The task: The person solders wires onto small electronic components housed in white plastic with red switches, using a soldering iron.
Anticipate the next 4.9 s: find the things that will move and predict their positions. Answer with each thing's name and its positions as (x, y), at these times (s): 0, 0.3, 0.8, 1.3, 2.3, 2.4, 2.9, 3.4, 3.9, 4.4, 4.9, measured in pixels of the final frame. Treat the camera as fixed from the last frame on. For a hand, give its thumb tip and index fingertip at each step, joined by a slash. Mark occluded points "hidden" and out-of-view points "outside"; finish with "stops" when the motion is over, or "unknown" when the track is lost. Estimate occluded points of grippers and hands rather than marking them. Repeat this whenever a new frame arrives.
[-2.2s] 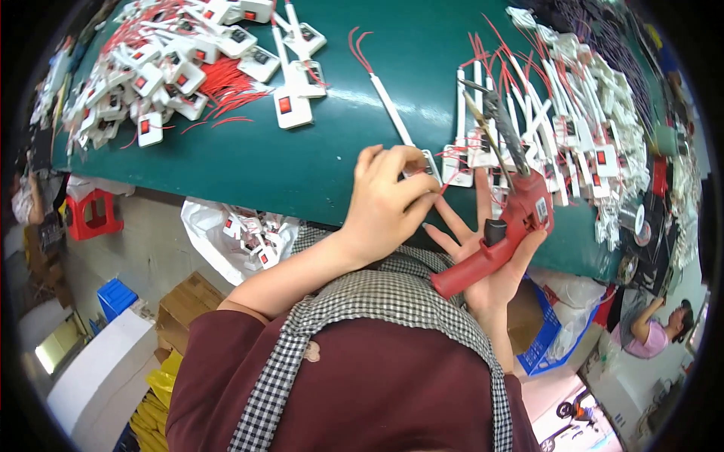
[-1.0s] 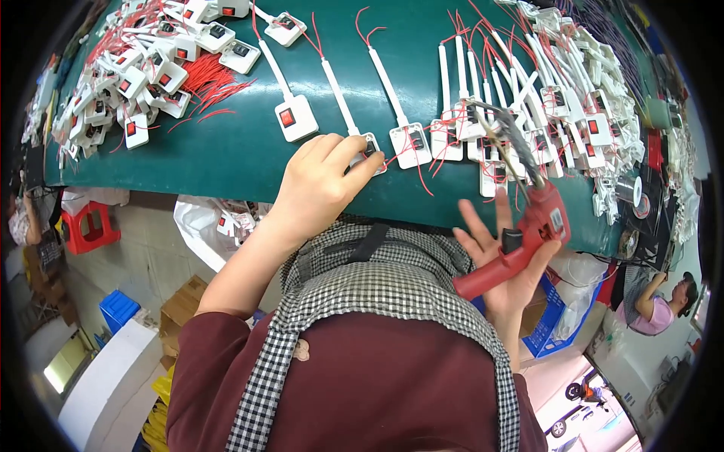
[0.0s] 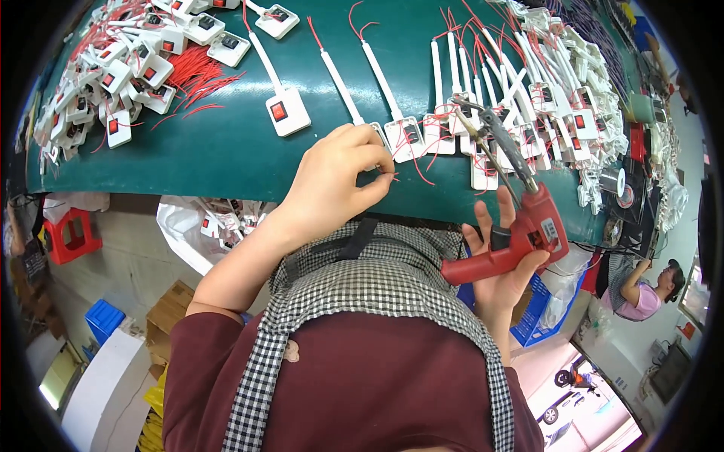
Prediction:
red soldering gun: (532, 226) (527, 235) (498, 228) (496, 226) (520, 227) (521, 226) (518, 229) (506, 236) (502, 232) (498, 231) (523, 231)
short red wire: hidden hidden hidden hidden hidden hidden (232, 80) (362, 156) (375, 157) (374, 158) hidden
left hand: (381, 173)/(385, 167) (353, 141)/(351, 137) (356, 152)/(360, 146) (358, 156)/(361, 150) (362, 160)/(368, 148) (335, 134)/(328, 125) (220, 83)/(217, 76) (352, 156)/(351, 152) (359, 162)/(358, 161) stops
right hand: (549, 254)/(523, 192) (534, 284)/(499, 218) (501, 264)/(471, 226) (497, 259)/(466, 240) (527, 262)/(499, 222) (526, 259)/(500, 220) (522, 262)/(488, 224) (509, 270)/(480, 230) (502, 265)/(473, 232) (493, 268)/(465, 246) (526, 262)/(494, 222)

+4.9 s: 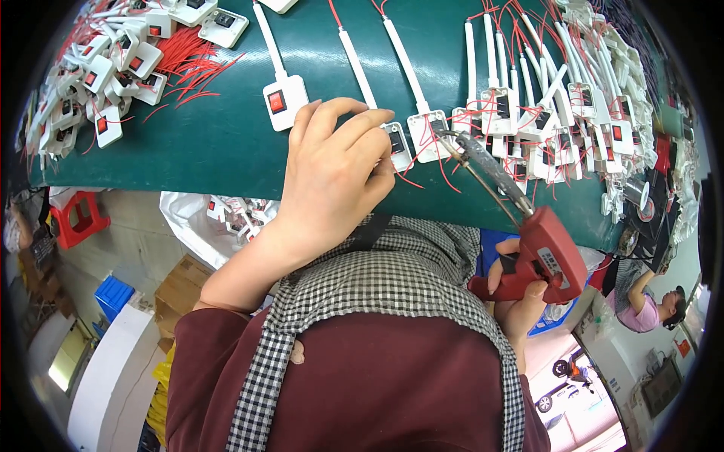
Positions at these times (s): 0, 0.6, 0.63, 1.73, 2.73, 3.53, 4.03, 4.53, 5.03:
red soldering gun: (546, 249) (518, 245) (518, 245) (533, 249) (592, 256) (596, 262) (592, 252) (525, 162) hidden
white switch with red wires: (430, 134) (430, 134) (430, 134) (430, 134) (513, 128) hidden hidden hidden hidden
white switch with red wires: (395, 147) (395, 147) (395, 147) (398, 149) (489, 119) (517, 74) stops
white switch with red wires: outside outside outside outside outside (330, 7) (338, 13) (439, 140) (444, 145)
left hand: (376, 157)/(374, 155) (380, 156)/(377, 150) (380, 156)/(378, 150) (378, 154)/(378, 149) (471, 133)/(503, 93) (338, 22)/outside outside (431, 132)/(426, 125) (430, 140)/(429, 140)
right hand: (546, 289)/(516, 230) (514, 285)/(484, 247) (513, 284)/(483, 247) (530, 289)/(504, 235) (586, 293)/(578, 238) (591, 296)/(581, 243) (594, 286)/(579, 234) (555, 193)/(507, 137) unknown

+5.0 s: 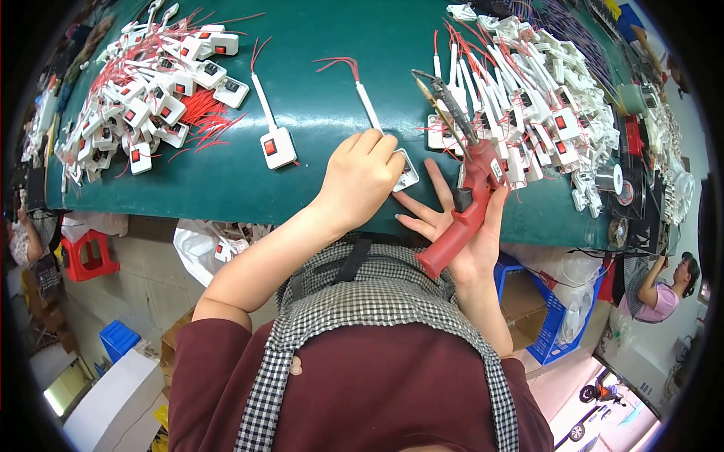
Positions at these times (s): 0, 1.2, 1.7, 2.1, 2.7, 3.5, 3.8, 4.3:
red soldering gun: hidden (530, 229) (514, 257) (508, 251) (514, 254) (519, 249) (521, 252) (523, 256)
white switch with red wires: (402, 171) (401, 182) (403, 184) stops
short red wire: hidden hidden hidden hidden hidden (236, 119) (234, 117) (237, 136)
left hand: (390, 170)/(389, 170) (400, 175)/(406, 165) (392, 178)/(392, 174) (390, 178)/(391, 175) (391, 177)/(391, 172) (238, 123)/(233, 116) (230, 118)/(227, 116) (238, 107)/(236, 105)

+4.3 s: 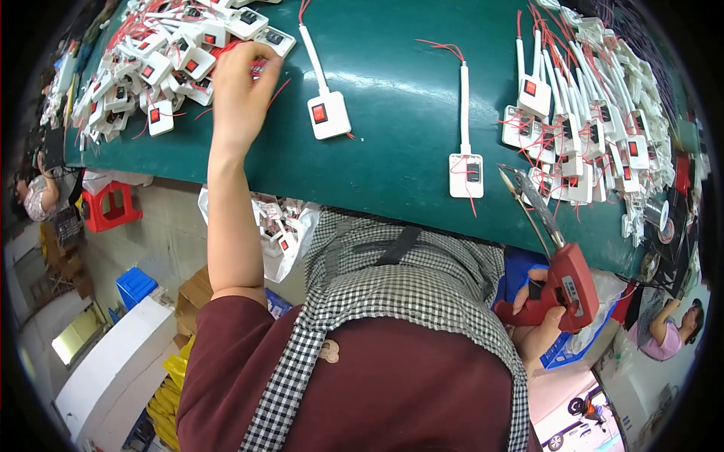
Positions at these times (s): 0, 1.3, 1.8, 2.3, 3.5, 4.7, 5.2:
red soldering gun: (569, 279) (551, 279) (567, 280) (583, 280) (549, 215) (549, 276) (545, 279)
white switch with red wires: (466, 175) (463, 174) (466, 175) (479, 109) (482, 93) stops
white switch with red wires: (328, 115) (328, 115) (328, 115) (328, 115) (442, 170) (455, 178) (457, 181)
short red wire: (267, 66) (458, 175) (456, 175) hidden hidden hidden hidden
left hand: (277, 61)/(274, 59) (453, 174)/(454, 170) (454, 174)/(456, 171) (460, 140)/(487, 103) (428, 195)/(442, 181) (438, 172)/(441, 167) (440, 179)/(442, 172)
right hand: (563, 309)/(551, 263) (545, 308)/(524, 275) (565, 310)/(549, 265) (582, 307)/(565, 266) (574, 238)/(529, 186) (545, 311)/(522, 267) (539, 312)/(513, 281)

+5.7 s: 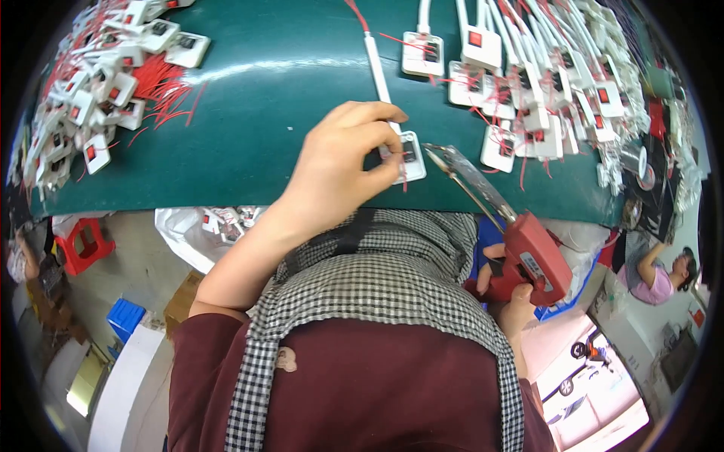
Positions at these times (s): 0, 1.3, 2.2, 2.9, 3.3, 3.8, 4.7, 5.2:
red soldering gun: (532, 251) (537, 258) (522, 255) (556, 250) (578, 257) (587, 251) (583, 239) (584, 228)
white switch with red wires: (406, 157) (410, 158) (406, 157) (407, 160) (409, 111) outside outside outside
short red wire: (197, 103) (395, 163) (396, 165) (391, 167) hidden hidden hidden hidden
left hand: (389, 156)/(390, 148) (397, 161)/(398, 154) (395, 161)/(395, 160) (392, 165)/(409, 144) (383, 117)/(412, 74) outside outside (76, 48)/(67, 73)
right hand: (531, 294)/(500, 246) (532, 299)/(512, 242) (519, 293)/(487, 273) (556, 285)/(538, 229) (574, 289)/(559, 236) (586, 276)/(571, 230) (580, 264)/(566, 221) (582, 256)/(566, 206)

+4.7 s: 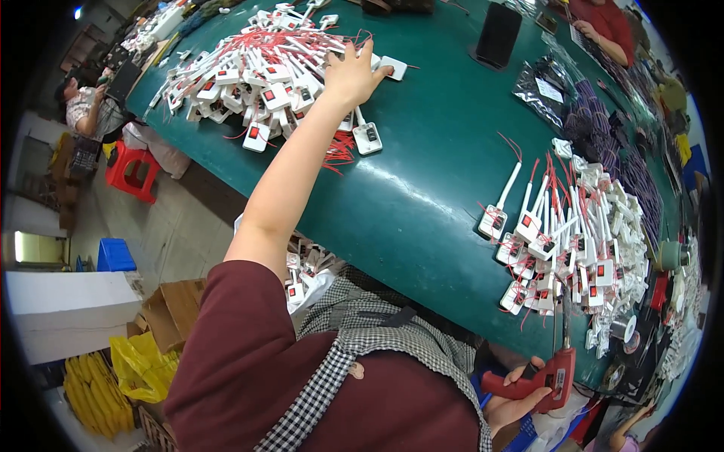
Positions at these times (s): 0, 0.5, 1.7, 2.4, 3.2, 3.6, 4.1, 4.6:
red soldering gun: (558, 374) (561, 368) (563, 363) hidden hidden hidden hidden (583, 363)
bunch of white switches with red wires: hidden hidden hidden (162, 87) (162, 87) (176, 85) (162, 88) (140, 74)
left hand: (391, 69)/(367, 42) (280, 39)/(253, 46) (254, 31)/(236, 30) (217, 77)/(211, 57) (229, 74)/(229, 59) (213, 60)/(206, 54) (159, 63)/(157, 65) (127, 31)/(125, 41)
right hand: (551, 390)/(548, 362) (554, 383)/(552, 354) (560, 367)/(542, 351) (571, 357)/(564, 329) (584, 361)/(586, 333) (583, 366)/(583, 336) (593, 265)/(587, 242) (583, 377)/(577, 349)

